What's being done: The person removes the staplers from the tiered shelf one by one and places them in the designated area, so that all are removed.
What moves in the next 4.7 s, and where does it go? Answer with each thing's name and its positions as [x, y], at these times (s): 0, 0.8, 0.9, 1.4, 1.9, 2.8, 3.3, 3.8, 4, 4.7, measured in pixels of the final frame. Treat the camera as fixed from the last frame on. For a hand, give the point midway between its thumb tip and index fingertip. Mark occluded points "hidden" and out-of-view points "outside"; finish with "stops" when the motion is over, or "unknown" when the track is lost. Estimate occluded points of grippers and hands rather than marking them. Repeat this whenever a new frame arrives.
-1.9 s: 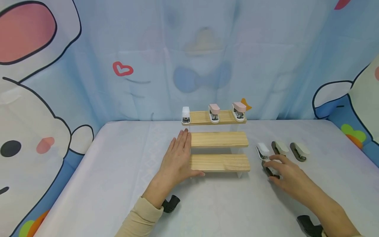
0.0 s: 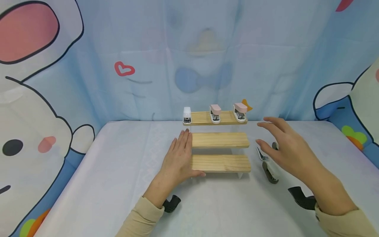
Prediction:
pink and white stapler: [240, 112] [240, 112] [240, 112] [239, 112] [239, 113] [239, 113] [247, 114] [260, 120] [266, 123] [280, 137]
right hand: [266, 134] [255, 116] [253, 114] [245, 112] [240, 111] [244, 113] [253, 113] [263, 119] [269, 122] [279, 135]

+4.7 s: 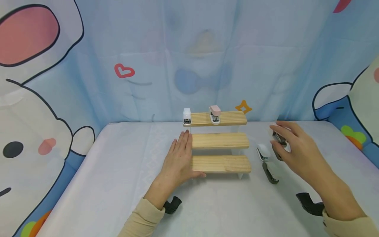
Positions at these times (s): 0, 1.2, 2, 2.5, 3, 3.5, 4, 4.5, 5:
pink and white stapler: [280, 137] [294, 157] [290, 166] [291, 173] stops
right hand: [279, 135] [291, 157] [291, 166] [293, 167] [293, 166] [294, 164] [294, 164] [290, 151] [277, 137]

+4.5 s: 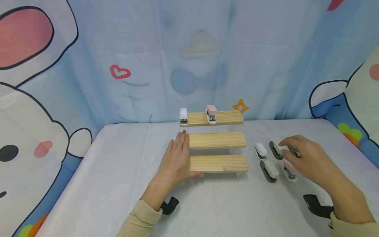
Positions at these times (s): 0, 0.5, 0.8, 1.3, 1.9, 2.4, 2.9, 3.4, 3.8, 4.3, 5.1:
right hand: [287, 149] [274, 136] [264, 131] [249, 123] [230, 118] [219, 115] [215, 114] [217, 114] [218, 114] [218, 115] [222, 116]

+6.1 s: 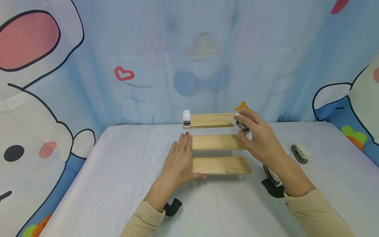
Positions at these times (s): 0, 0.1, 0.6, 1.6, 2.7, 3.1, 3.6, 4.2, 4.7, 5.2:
pink and white stapler: [240, 124] [243, 125] [259, 131] [287, 140] [312, 152] [317, 159] [317, 166] [314, 170] [314, 173] [314, 174]
right hand: [246, 123] [249, 124] [263, 130] [290, 139] [311, 148] [315, 156] [317, 164] [315, 169] [317, 169] [314, 163]

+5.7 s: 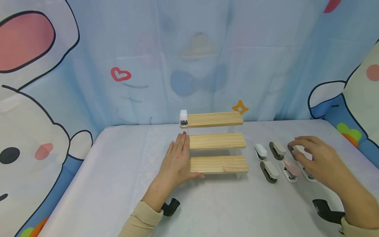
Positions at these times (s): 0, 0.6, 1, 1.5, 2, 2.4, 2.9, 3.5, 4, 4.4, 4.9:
white stapler: [184, 118] [184, 118] [184, 118] [184, 118] [184, 118] [184, 118] [184, 118] [185, 119] [191, 119] [193, 120] [198, 121]
right hand: [298, 149] [276, 140] [261, 132] [241, 125] [224, 123] [214, 119] [203, 117] [192, 120] [197, 120] [199, 121] [204, 120]

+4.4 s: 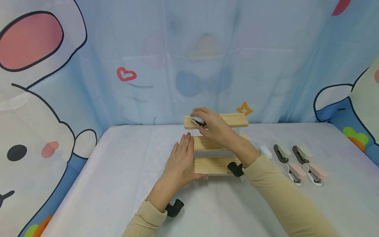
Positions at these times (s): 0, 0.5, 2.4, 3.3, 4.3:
white stapler: [198, 121] [203, 121] [237, 131] [263, 145] [288, 161]
right hand: [204, 121] [209, 121] [242, 132] [266, 145] [287, 158]

